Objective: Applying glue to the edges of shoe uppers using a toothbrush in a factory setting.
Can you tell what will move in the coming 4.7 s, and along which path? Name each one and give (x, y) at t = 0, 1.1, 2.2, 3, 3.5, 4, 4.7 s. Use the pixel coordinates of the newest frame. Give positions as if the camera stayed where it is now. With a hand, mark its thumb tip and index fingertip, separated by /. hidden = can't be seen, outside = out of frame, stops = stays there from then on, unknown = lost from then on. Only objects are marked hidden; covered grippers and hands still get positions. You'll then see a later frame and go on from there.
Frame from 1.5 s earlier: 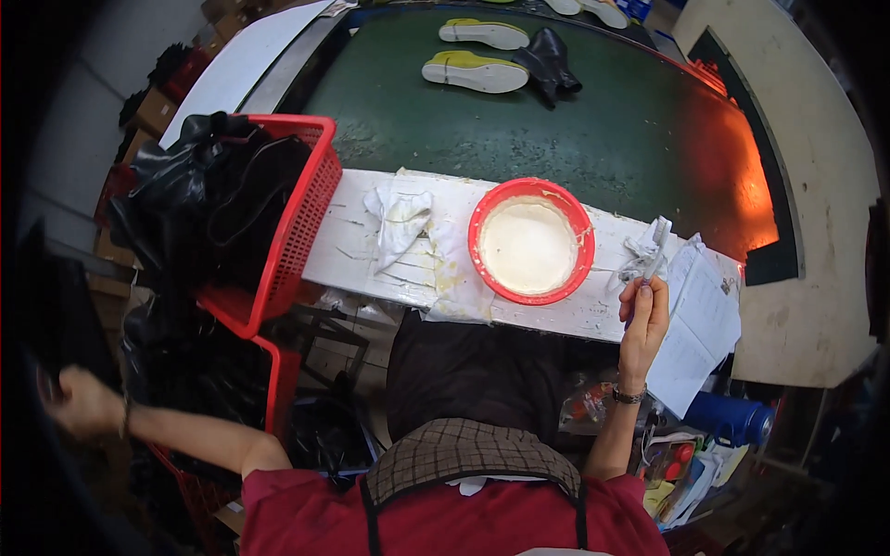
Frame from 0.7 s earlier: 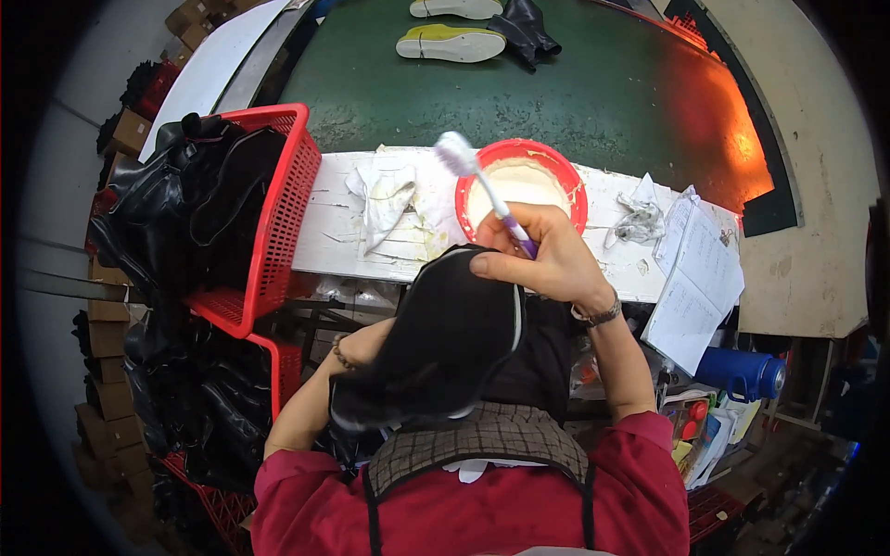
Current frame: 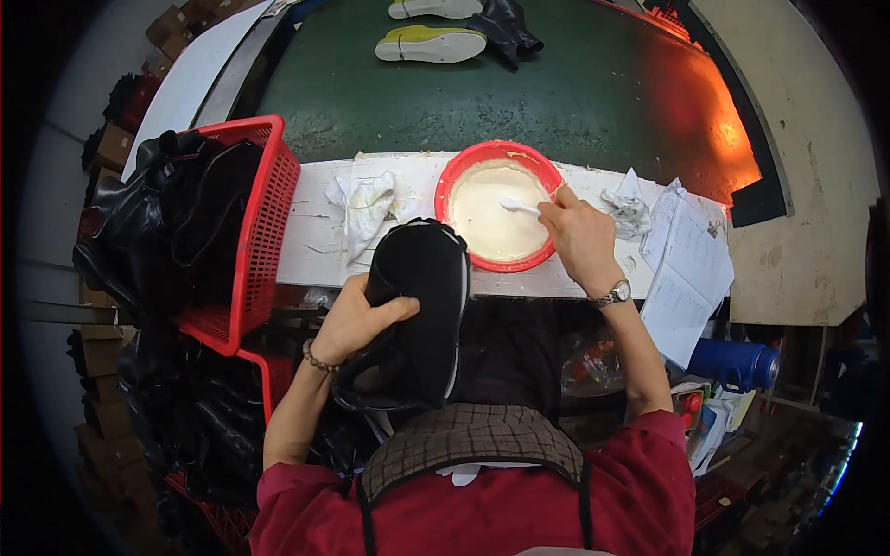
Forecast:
white and purple toothbrush: (540, 211) (519, 236) (467, 206) (452, 220) (441, 270) (414, 276) (559, 177)
black leather boot upper: (410, 313) (407, 232) (427, 131) (415, 135) (405, 155) (398, 139) (377, 169)
left hand: (413, 307)/(414, 302) (403, 197)/(405, 198) (282, 187)/(293, 181) (298, 215)/(304, 229) (439, 275)/(353, 157) (440, 265)/(356, 154) (379, 237)/(338, 180)
right hand: (544, 219)/(545, 209) (523, 242)/(522, 227) (440, 225)/(448, 212) (432, 236)/(440, 225) (437, 270)/(410, 250) (435, 262)/(411, 219) (558, 201)/(563, 184)

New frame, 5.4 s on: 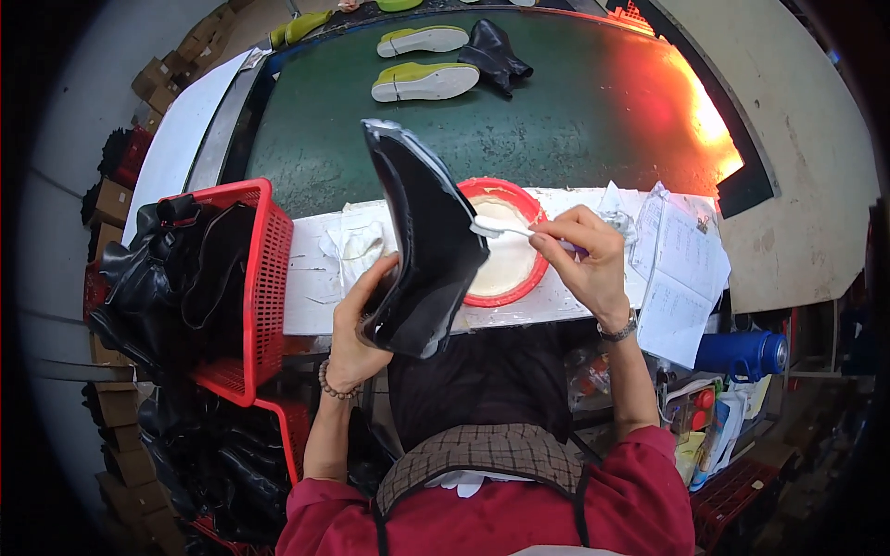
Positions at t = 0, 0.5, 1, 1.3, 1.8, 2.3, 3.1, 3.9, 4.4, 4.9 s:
white and purple toothbrush: (528, 234) (530, 248) (505, 283) (493, 316) (534, 247) (509, 229) (512, 248) (547, 218) (536, 238) (528, 200)
black leather boot upper: (424, 243) (415, 234) (388, 197) (388, 192) (366, 258) (381, 302) (376, 341) (400, 318) (400, 315) (428, 302)
left hand: (418, 322)/(388, 255) (419, 317)/(385, 254) (405, 260)/(365, 213) (400, 246)/(365, 210) (323, 340)/(347, 293) (324, 360)/(331, 281) (309, 390)/(316, 303) (340, 372)/(350, 269) (343, 371)/(345, 258) (353, 359)/(372, 269)
right hand: (537, 238)/(540, 227) (541, 253)/(543, 241) (519, 285)/(520, 266) (500, 322)/(498, 305) (542, 243)/(549, 243) (515, 238)/(513, 226) (517, 247)/(510, 240) (548, 229)/(553, 208) (540, 243)/(543, 228) (534, 205)/(533, 191)

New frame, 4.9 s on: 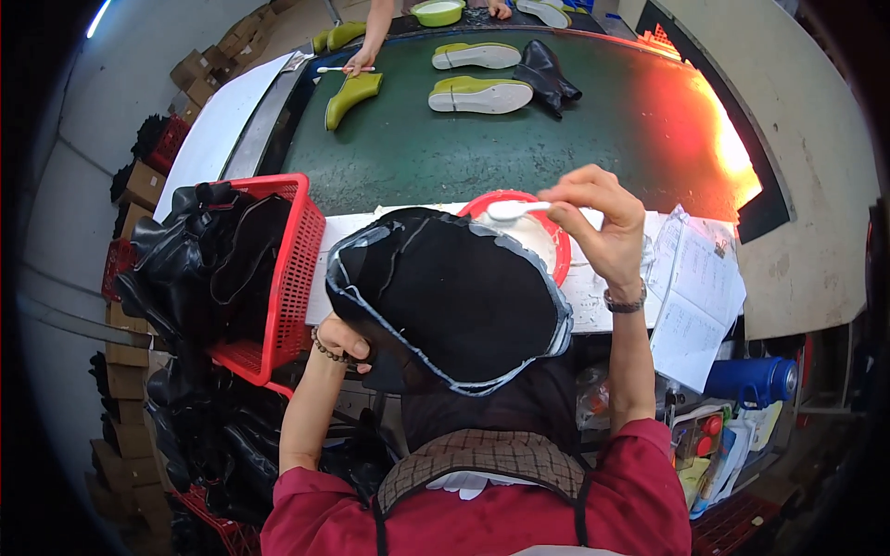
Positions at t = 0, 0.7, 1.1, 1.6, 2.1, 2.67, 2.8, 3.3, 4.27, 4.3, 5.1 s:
white and purple toothbrush: (542, 206) (495, 206) (575, 185) (585, 234) stops
black leather boot upper: (445, 299) (478, 323) (426, 253) (402, 124) (430, 137) (447, 135) stops
black leather boot upper: hidden hidden hidden hidden hidden hidden hidden hidden (132, 318) (132, 318) (165, 289)
left hand: (368, 348)/(395, 265) (405, 364)/(451, 340) (373, 315)/(395, 270) (400, 141)/(391, 135) (425, 185)/(407, 150) (350, 274)/(349, 276) (356, 280)/(356, 281) (361, 301)/(362, 303) (178, 343)/(179, 343) (160, 345)/(155, 344) (184, 382)/(146, 380)
right hand: (548, 212)/(548, 198) (510, 211)/(508, 198) (577, 189)/(579, 182) (609, 260)/(616, 247) (576, 391)/(577, 393) (588, 359)/(585, 361) (594, 330)/(591, 333) (606, 295)/(604, 297) (622, 319)/(623, 314) (622, 319)/(623, 313) (574, 352)/(558, 292)

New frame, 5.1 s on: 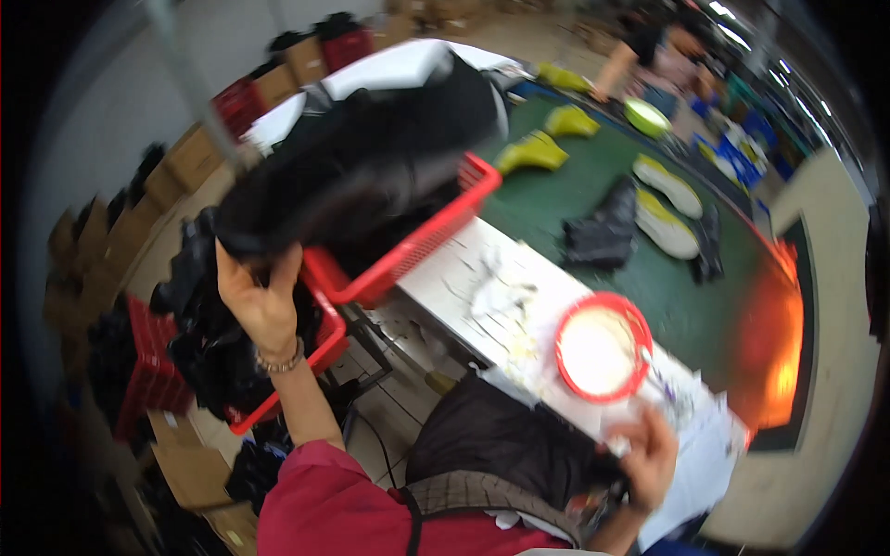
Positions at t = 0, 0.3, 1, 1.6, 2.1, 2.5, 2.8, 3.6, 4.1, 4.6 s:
white and purple toothbrush: (656, 375) (656, 375) (656, 375) (632, 362) (637, 366) (631, 365) (636, 329) (643, 315) (640, 363) (659, 358)
black leather boot upper: (362, 160) (486, 404) (530, 446) (520, 369) (544, 381) (555, 344) (570, 285) (591, 259) (580, 283) (589, 305)
left hand: (290, 245)/(251, 209) (390, 355)/(386, 309) (518, 440)/(539, 432) (523, 361)/(522, 350) (550, 375)/(555, 362) (562, 328)/(563, 319) (565, 256)/(561, 247) (569, 327)/(557, 226) (527, 363)/(545, 253) (514, 396)/(541, 289)
right hand: (623, 450)/(634, 402) (587, 414)/(580, 346) (536, 415)/(563, 410) (641, 371)/(644, 357) (640, 371)/(647, 358) (635, 373)/(642, 360) (627, 349)/(637, 334) (600, 335)/(602, 311) (641, 373)/(644, 365) (664, 366)/(673, 355)

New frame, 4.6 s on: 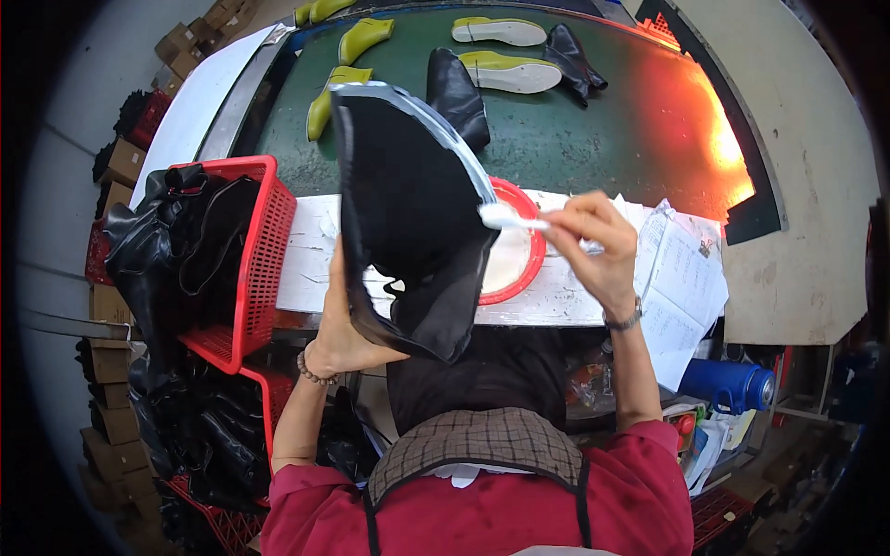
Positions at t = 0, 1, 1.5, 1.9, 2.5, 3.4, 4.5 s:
white and purple toothbrush: (537, 224) (506, 310) (533, 232) (533, 219) (530, 229) (518, 213) (569, 198)
black leather boot upper: (413, 222) (273, 217) (346, 181) hidden hidden hidden (376, 237)
left hand: (411, 351)/(359, 240) (383, 254)/(299, 206) (380, 310)/(298, 209) unknown
right hand: (546, 231)/(547, 214) (518, 314)/(517, 294) (543, 237)/(548, 233) (548, 231)/(552, 230) (535, 234)/(536, 224) (530, 220)/(532, 210) (567, 192)/(558, 201)

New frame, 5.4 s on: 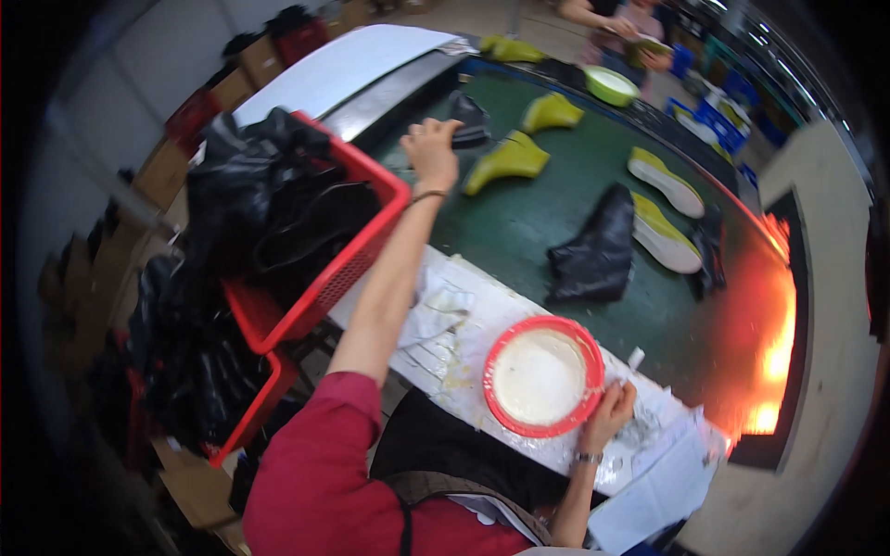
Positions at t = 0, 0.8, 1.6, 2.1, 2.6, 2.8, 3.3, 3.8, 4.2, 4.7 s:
white and purple toothbrush: (626, 378) (622, 367) (658, 380) (647, 390) (635, 398) (640, 409) (640, 369) (534, 403) (584, 387) (573, 399)
black leather boot upper: (466, 121) (447, 166) stops
black leather boot upper: hidden (228, 215) (255, 293) (390, 305) (423, 326) stops
black leather boot upper: hidden hidden hidden (217, 166) (235, 163) (246, 161) (392, 329) (459, 481) (428, 430) (450, 429)
left hand: (442, 140)/(457, 126) (213, 239)/(181, 227) (207, 299)/(228, 304) (424, 256)/(438, 256) (247, 179)/(234, 168) (211, 155)/(214, 140) (313, 353)/(325, 292) (405, 461)/(469, 416) (436, 419)/(439, 401) (470, 416)/(471, 396)
right hand: (618, 384)/(612, 384) (619, 375)/(614, 367) (662, 381)/(659, 370) (648, 391)/(643, 383) (640, 398)/(632, 391) (647, 407)/(639, 399) (597, 382)/(618, 341) (505, 441)/(514, 433) (591, 393)/(596, 386) (581, 408)/(586, 395)

